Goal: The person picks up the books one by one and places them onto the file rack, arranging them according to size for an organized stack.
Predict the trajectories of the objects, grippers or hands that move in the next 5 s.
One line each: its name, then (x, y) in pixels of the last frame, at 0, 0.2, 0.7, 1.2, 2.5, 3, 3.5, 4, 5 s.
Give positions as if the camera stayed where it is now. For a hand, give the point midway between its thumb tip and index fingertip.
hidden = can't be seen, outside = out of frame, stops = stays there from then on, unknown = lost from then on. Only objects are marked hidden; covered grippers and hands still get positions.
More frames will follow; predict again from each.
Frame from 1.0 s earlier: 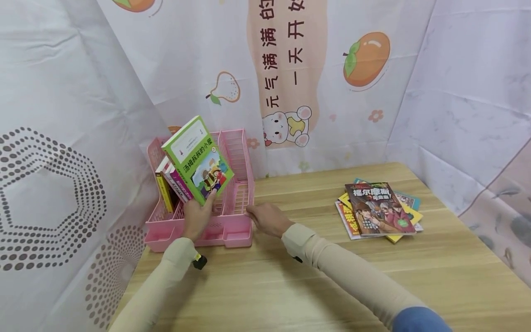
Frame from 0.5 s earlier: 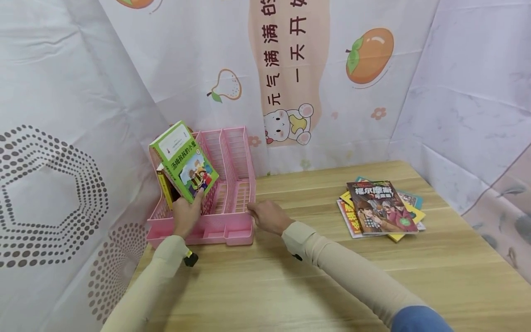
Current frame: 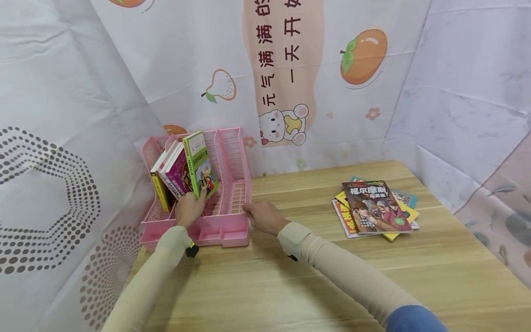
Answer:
green illustrated book: (199, 166) (198, 165) (199, 169) (205, 175) stops
left hand: (205, 198) (206, 196) (206, 184) (207, 189) (262, 192) (282, 197) (305, 210) (323, 219) (332, 228)
right hand: (249, 215) (249, 215) (249, 215) (249, 216) (289, 201) (320, 203) (357, 203) (393, 209) (404, 221)

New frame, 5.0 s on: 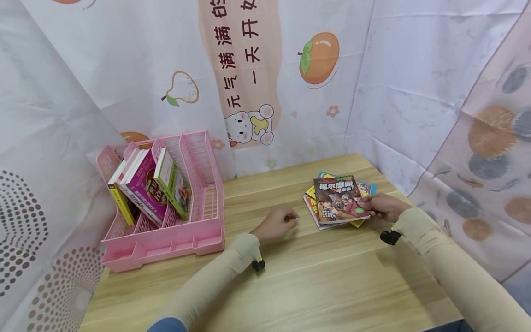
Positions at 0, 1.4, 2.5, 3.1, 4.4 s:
dark brown comic book: (341, 199) (296, 185) (259, 174) (232, 172) (182, 174)
left hand: (304, 222) (301, 222) (268, 214) (246, 211) (203, 211)
right hand: (368, 208) (323, 211) (292, 217) (279, 221) (243, 223)

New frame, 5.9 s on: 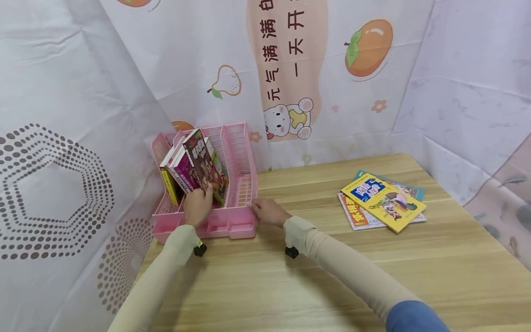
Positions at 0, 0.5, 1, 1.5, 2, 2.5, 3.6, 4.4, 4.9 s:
dark brown comic book: (203, 163) (213, 169) (217, 169) (216, 167) (216, 174) stops
left hand: (212, 195) (220, 189) (222, 187) (225, 187) (254, 179) (274, 187) (301, 196) (326, 208) (337, 213)
right hand: (256, 211) (255, 211) (256, 211) (255, 211) (270, 195) (285, 193) (320, 192) (360, 191) (407, 198)

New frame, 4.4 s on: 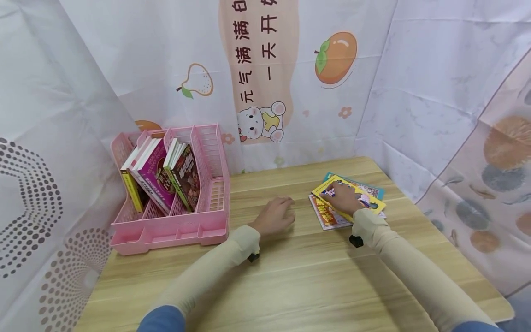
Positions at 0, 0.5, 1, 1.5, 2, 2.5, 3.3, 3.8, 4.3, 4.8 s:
yellow book with blue title panel: (348, 198) (349, 201) (348, 204) (337, 198) (318, 190) (314, 192) (298, 184) (279, 174) (264, 172) (249, 170)
left hand: (299, 210) (310, 214) (314, 218) (313, 222) (320, 212) (316, 205) (301, 202) (283, 196) (270, 191) (256, 188)
right hand: (330, 193) (371, 198) (376, 211) (364, 208) (342, 203) (336, 205) (323, 218) (308, 213) (297, 206) (284, 208)

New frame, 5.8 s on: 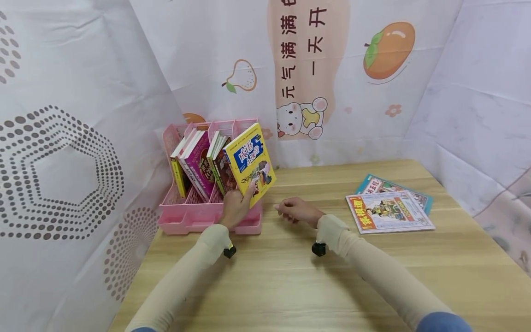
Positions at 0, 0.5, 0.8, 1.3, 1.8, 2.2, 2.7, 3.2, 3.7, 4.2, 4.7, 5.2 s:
yellow book with blue title panel: (251, 165) (239, 165) (229, 164) (209, 163) (225, 164) (226, 164) (225, 161) (226, 161) (226, 166) stops
left hand: (258, 186) (247, 188) (239, 189) (221, 188) (224, 187) (234, 186) (235, 186) (236, 185) (261, 176) (295, 190) (315, 203) (334, 213)
right hand: (283, 212) (266, 208) (262, 208) (263, 206) (263, 207) (263, 206) (263, 205) (266, 205) (282, 194) (307, 196) (336, 196) (366, 197)

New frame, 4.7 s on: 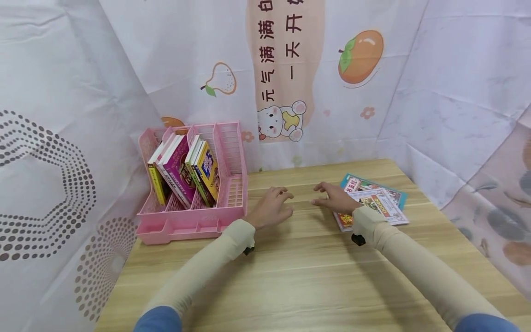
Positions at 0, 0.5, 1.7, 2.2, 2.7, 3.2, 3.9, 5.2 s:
white book with orange title banner: (371, 207) (371, 207) (365, 210) (368, 225) (353, 205) (336, 200) (323, 191) (276, 164)
left hand: (298, 204) (316, 213) (332, 227) (321, 219) (328, 216) (340, 221) (327, 210) (283, 186)
right hand: (318, 196) (346, 196) (371, 205) (386, 212) (375, 203) (359, 200) (349, 207) (310, 208)

